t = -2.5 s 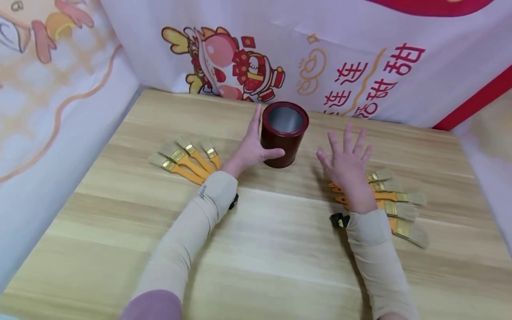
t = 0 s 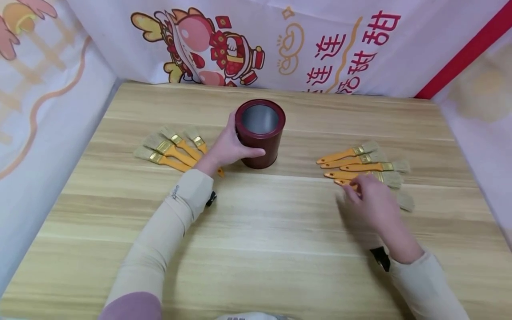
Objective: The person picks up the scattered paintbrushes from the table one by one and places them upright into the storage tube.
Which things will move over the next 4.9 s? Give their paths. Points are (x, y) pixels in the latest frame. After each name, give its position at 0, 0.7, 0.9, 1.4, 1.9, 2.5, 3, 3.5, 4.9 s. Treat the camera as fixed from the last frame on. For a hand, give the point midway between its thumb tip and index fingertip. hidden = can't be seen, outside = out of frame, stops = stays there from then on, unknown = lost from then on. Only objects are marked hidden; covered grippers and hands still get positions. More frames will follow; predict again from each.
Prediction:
wide orange-handled paintbrush: (374, 193) (378, 191) (377, 186) (391, 184) (391, 188) (404, 190) (402, 173) (392, 166) (363, 146)
right hand: (343, 185) (368, 191) (363, 185) (377, 185) (379, 188) (389, 188) (383, 177) (375, 173) (341, 156)

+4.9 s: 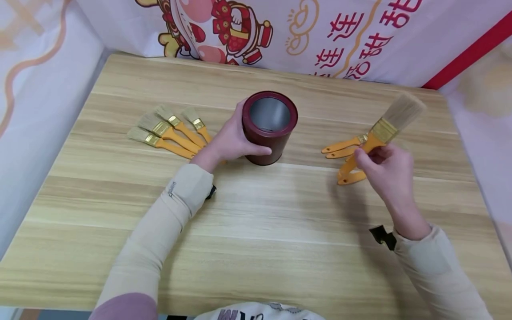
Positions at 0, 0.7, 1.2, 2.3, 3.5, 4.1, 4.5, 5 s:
wide orange-handled paintbrush: (378, 140) (381, 110) (343, 76) (274, 127) stops
medium-wide orange-handled paintbrush: (364, 174) (364, 174) (364, 174) (364, 174) (376, 170) (393, 178) (396, 181) (405, 165)
right hand: (354, 149) (345, 120) (309, 89) (288, 117) (376, 170) (386, 185) (385, 193) (390, 180)

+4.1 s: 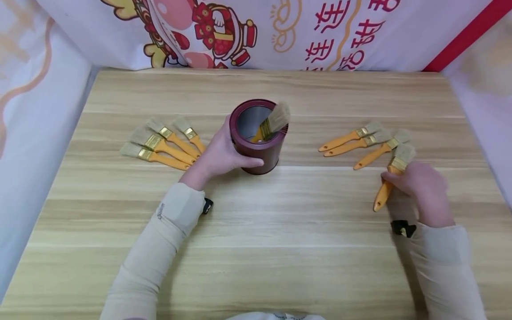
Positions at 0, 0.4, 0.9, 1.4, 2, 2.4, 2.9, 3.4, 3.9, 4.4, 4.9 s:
medium-wide orange-handled paintbrush: (394, 173) (397, 177) (405, 159) (405, 140) (398, 120) (405, 113) (397, 97) (352, 81) (314, 76) (306, 74) (282, 85)
right hand: (389, 180) (389, 190) (393, 175) (387, 150) (372, 124) (367, 113) (358, 99) (313, 89) (286, 90) (280, 88) (266, 97)

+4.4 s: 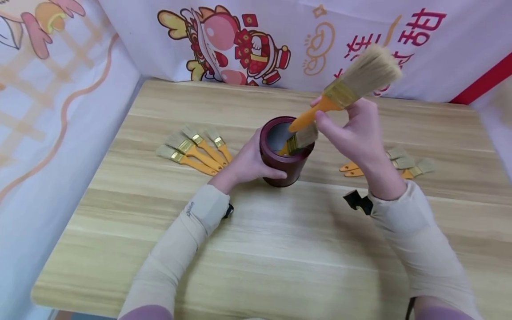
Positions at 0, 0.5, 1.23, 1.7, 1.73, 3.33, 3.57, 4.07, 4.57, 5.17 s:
medium-wide orange-handled paintbrush: (338, 96) (314, 104) (292, 136) stops
medium orange-handled paintbrush: (406, 174) (406, 174) (406, 174) (406, 174) (406, 174) (406, 174) (411, 187) (412, 182) (417, 180) (423, 181)
right hand: (312, 107) (297, 114) (286, 122) (335, 112) (339, 112) (380, 170) (387, 187) (404, 178) (407, 176) (401, 180)

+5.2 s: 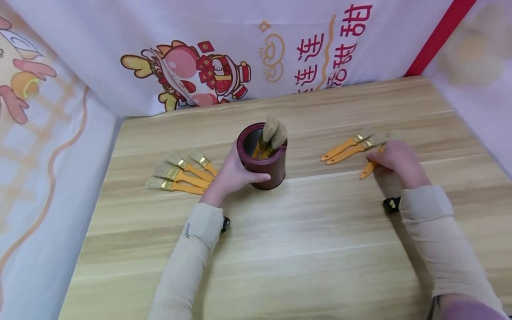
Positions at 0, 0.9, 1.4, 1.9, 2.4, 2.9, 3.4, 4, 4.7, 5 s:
medium orange-handled paintbrush: (378, 156) (388, 130) (366, 135) (358, 136) (344, 136) (337, 131) (329, 126) (293, 119) (251, 114) (259, 140)
right hand: (371, 160) (378, 143) (356, 147) (348, 147) (334, 147) (326, 145) (315, 139) (281, 136) (249, 131) (251, 119)

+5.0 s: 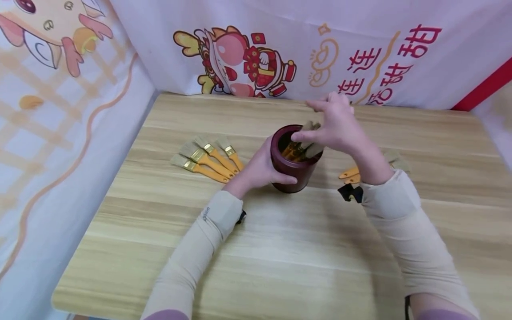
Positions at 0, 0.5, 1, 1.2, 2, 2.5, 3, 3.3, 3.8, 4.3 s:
narrow orange-handled paintbrush: (378, 173) (378, 173) (378, 173) (379, 172) (396, 187) (409, 193) (426, 161) (417, 151) (402, 147) (386, 144)
right hand: (296, 119) (380, 116) (388, 170) (382, 172) (391, 189) (404, 200) (410, 178) (401, 165) (385, 160) (367, 157)

